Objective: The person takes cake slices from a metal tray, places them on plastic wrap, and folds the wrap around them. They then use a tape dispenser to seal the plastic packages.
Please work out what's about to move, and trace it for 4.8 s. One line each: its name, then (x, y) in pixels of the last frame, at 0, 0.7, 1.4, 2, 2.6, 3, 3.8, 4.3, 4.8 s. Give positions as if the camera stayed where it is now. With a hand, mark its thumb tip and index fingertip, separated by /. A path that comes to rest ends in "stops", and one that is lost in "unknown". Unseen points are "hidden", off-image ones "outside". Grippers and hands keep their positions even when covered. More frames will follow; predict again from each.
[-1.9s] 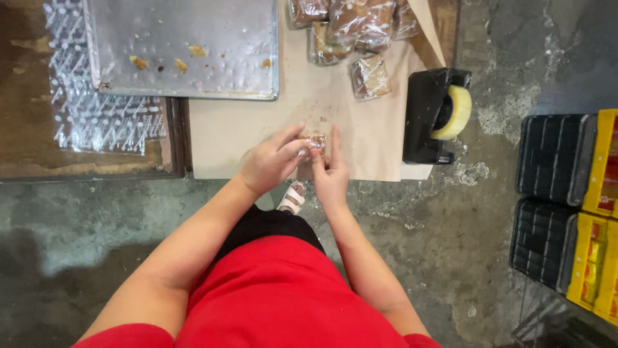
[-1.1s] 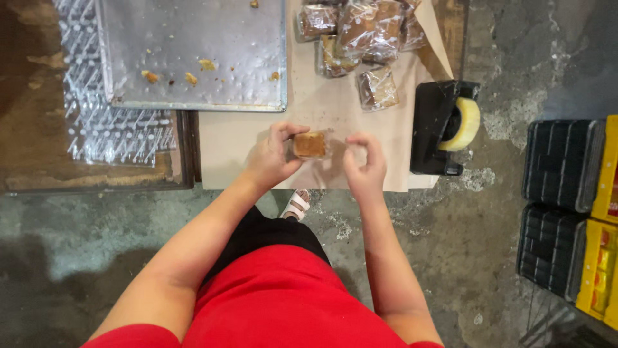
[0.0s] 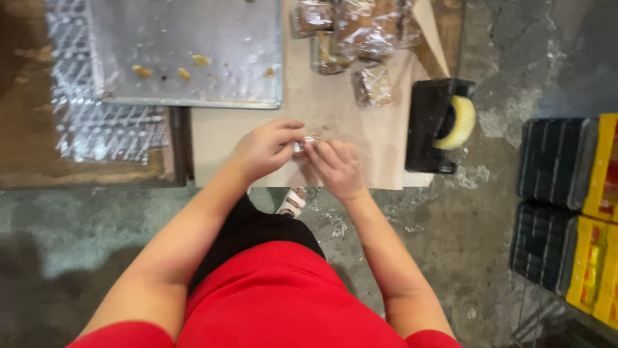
wrapped cake slice: (303, 146) (325, 143) (303, 143) (305, 142) (293, 99) stops
golden brown cake slice: hidden hidden hidden hidden outside outside outside outside (373, 150)
printed plastic wrap sheet: hidden hidden hidden hidden (122, 153) (115, 153) (41, 131) (122, 161) (272, 132)
left hand: (290, 143)/(299, 135) (300, 153)/(307, 144) (300, 154)/(304, 144) (305, 145)/(308, 145) (99, 157)/(88, 147) (85, 152)/(46, 154) (41, 163)/(16, 136) (123, 173)/(116, 121) (235, 129)/(270, 85)
right hand: (311, 157)/(307, 142) (448, 166)/(442, 169) (312, 145)/(309, 133) (308, 135)/(322, 114) (141, 156)/(141, 148) (140, 140)/(143, 139) (59, 2)/outside outside (402, 159)/(372, 117)

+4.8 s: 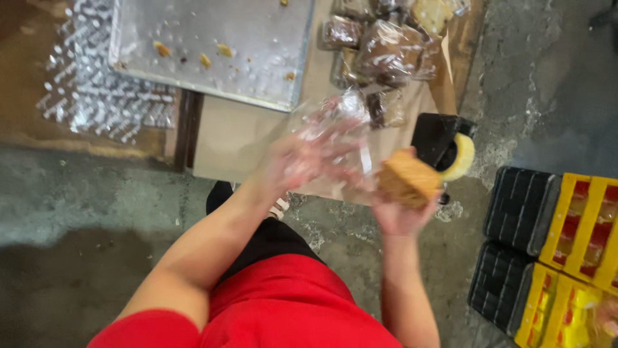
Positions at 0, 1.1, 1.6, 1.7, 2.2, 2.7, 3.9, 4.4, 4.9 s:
golden brown cake slice: (409, 179) (295, 167) (298, 167) (300, 167) (293, 168) (286, 172) (286, 173) (319, 180) (325, 170)
printed plastic wrap sheet: (330, 143) (291, 175) (297, 178) (297, 181) (295, 158) (292, 160) (280, 165) (324, 175) (326, 166)
left hand: (304, 134)/(334, 102) (277, 195)/(291, 185) (279, 173)/(280, 150) (286, 179)/(302, 150) (271, 211)/(270, 144) (254, 157)/(240, 146) (288, 181)/(289, 157) (308, 188)/(320, 171) (305, 183)/(310, 180)
right hand: (437, 192)/(410, 150) (312, 197)/(291, 157) (306, 214)/(304, 207) (305, 218)/(301, 209) (320, 162)/(317, 168) (291, 181)/(286, 156) (294, 207)/(296, 167) (325, 186)/(320, 176) (439, 189)/(432, 193)

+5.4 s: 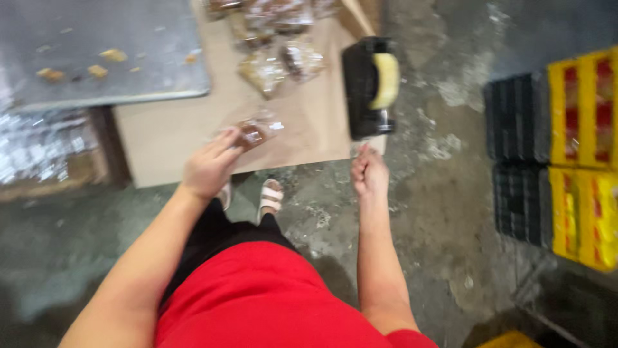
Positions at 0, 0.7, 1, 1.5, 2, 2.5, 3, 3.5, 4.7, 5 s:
golden brown cake slice: (250, 134) (241, 136) (242, 130) (223, 136) (221, 132) (224, 136) (233, 127) (221, 128) (227, 133) (228, 136)
printed plastic wrap sheet: (255, 131) (242, 134) (244, 128) (226, 136) (222, 132) (227, 137) (233, 130) (223, 128) (225, 133) (234, 134)
left hand: (235, 156)/(238, 149) (230, 155)/(239, 141) (235, 133)/(222, 117) (224, 153)/(214, 133) (217, 142)/(205, 123) (229, 152)/(226, 138) (232, 145)/(231, 134) (225, 144)/(226, 134) (216, 148)/(197, 121) (231, 153)/(219, 124)
right hand: (361, 146)/(360, 147) (256, 150)/(258, 121) (254, 137)/(271, 109) (243, 154)/(237, 138) (231, 140)/(230, 115) (283, 134)/(280, 117) (396, 106)/(390, 115) (337, 146)/(332, 144) (221, 143)/(228, 117) (263, 135)/(257, 115)

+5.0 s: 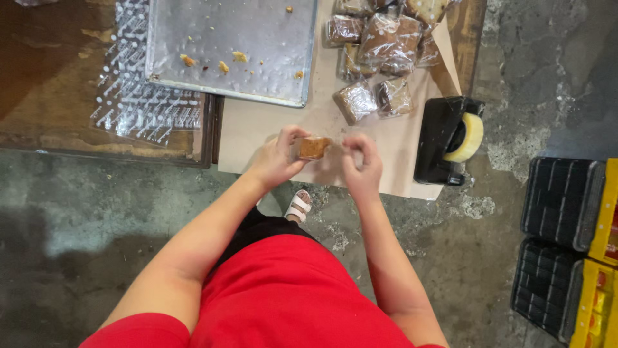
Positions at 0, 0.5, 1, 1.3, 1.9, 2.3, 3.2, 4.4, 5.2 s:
golden brown cake slice: (311, 148) (314, 144) (306, 152) (319, 155) (327, 151) (327, 152) (317, 156) hidden hidden
printed plastic wrap sheet: (315, 147) (314, 144) (306, 152) (319, 155) (327, 151) (327, 152) (316, 154) hidden hidden
left hand: (306, 162)/(305, 135) (310, 159)/(316, 147) (308, 144)/(310, 139) (312, 165)/(323, 151) (320, 163)/(325, 153) (322, 163)/(324, 153) (319, 165)/(315, 140) (29, 85)/(15, 63) (37, 49)/(8, 19)
right hand: (342, 156)/(344, 138) (321, 157)/(321, 146) (316, 156)/(316, 143) (340, 168)/(335, 148) (454, 181)/(451, 178) (414, 193)/(411, 194) (330, 146)/(332, 133) outside outside

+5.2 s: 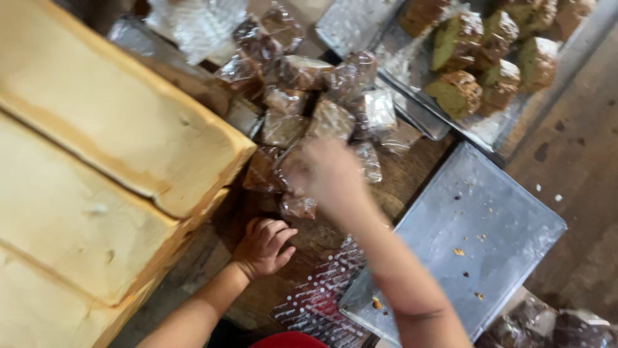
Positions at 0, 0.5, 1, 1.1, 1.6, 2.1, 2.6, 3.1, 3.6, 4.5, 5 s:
wrapped cake slice: (282, 27) (282, 27) (282, 27) (282, 27) (282, 27) (282, 27) (282, 27) (296, 39) (336, 82) (463, 253) outside
wrapped cake slice: (295, 166) (306, 186) (318, 193) stops
wrapped cake slice: (331, 121) (331, 121) (313, 136) (299, 147) stops
wrapped cake slice: (378, 110) (378, 110) (349, 125) (333, 139) (333, 139) (348, 141) stops
wrapped dark brown cake slice: (239, 73) (239, 73) (239, 73) (239, 73) (239, 73) (239, 73) (245, 73) (241, 61) (241, 61) hidden hidden
left hand: (294, 250)/(294, 231) (292, 255)/(292, 234) (292, 258)/(293, 236) (293, 256)/(294, 234) (295, 251)/(293, 230) (292, 251)/(291, 231) (291, 252)/(290, 230) (292, 253)/(290, 231) (301, 256)/(299, 234) (301, 286)/(301, 267) (293, 303)/(298, 286)
right hand: (296, 175)/(303, 162) (304, 207)/(311, 169) (327, 145)/(352, 110) (314, 155)/(334, 122) (342, 160)/(349, 136) (352, 177)/(350, 164) (255, 86)/(251, 63) (295, 54)/(302, 23) (341, 83)/(339, 62) (478, 262)/(490, 251) (579, 245)/(581, 237)

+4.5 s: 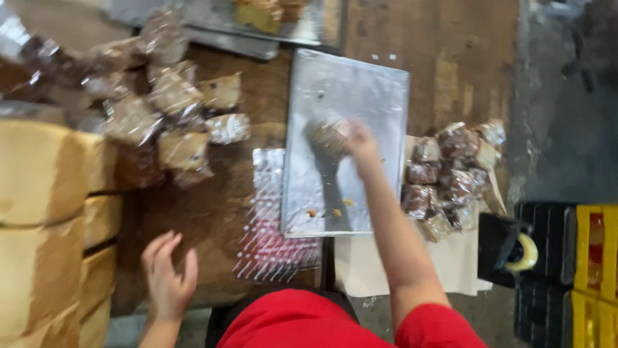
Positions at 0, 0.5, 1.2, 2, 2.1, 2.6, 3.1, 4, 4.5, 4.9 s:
wrapped cake slice: (329, 137) (441, 45) (431, 27) outside outside outside hidden hidden hidden hidden
printed plastic wrap sheet: hidden hidden hidden hidden hidden hidden hidden (265, 233) (253, 227) (264, 241)
left hand: (191, 252)/(176, 236) (207, 272)/(201, 255) (204, 303)/(195, 292) outside outside outside outside (246, 298)/(244, 284) (248, 247)/(239, 242) (246, 234)/(222, 228)
right hand: (343, 136)/(348, 123) (409, 80)/(410, 73) (411, 31)/(428, 20) outside outside outside outside (329, 237)/(327, 231) (279, 233)/(274, 231) (288, 239)/(283, 234)

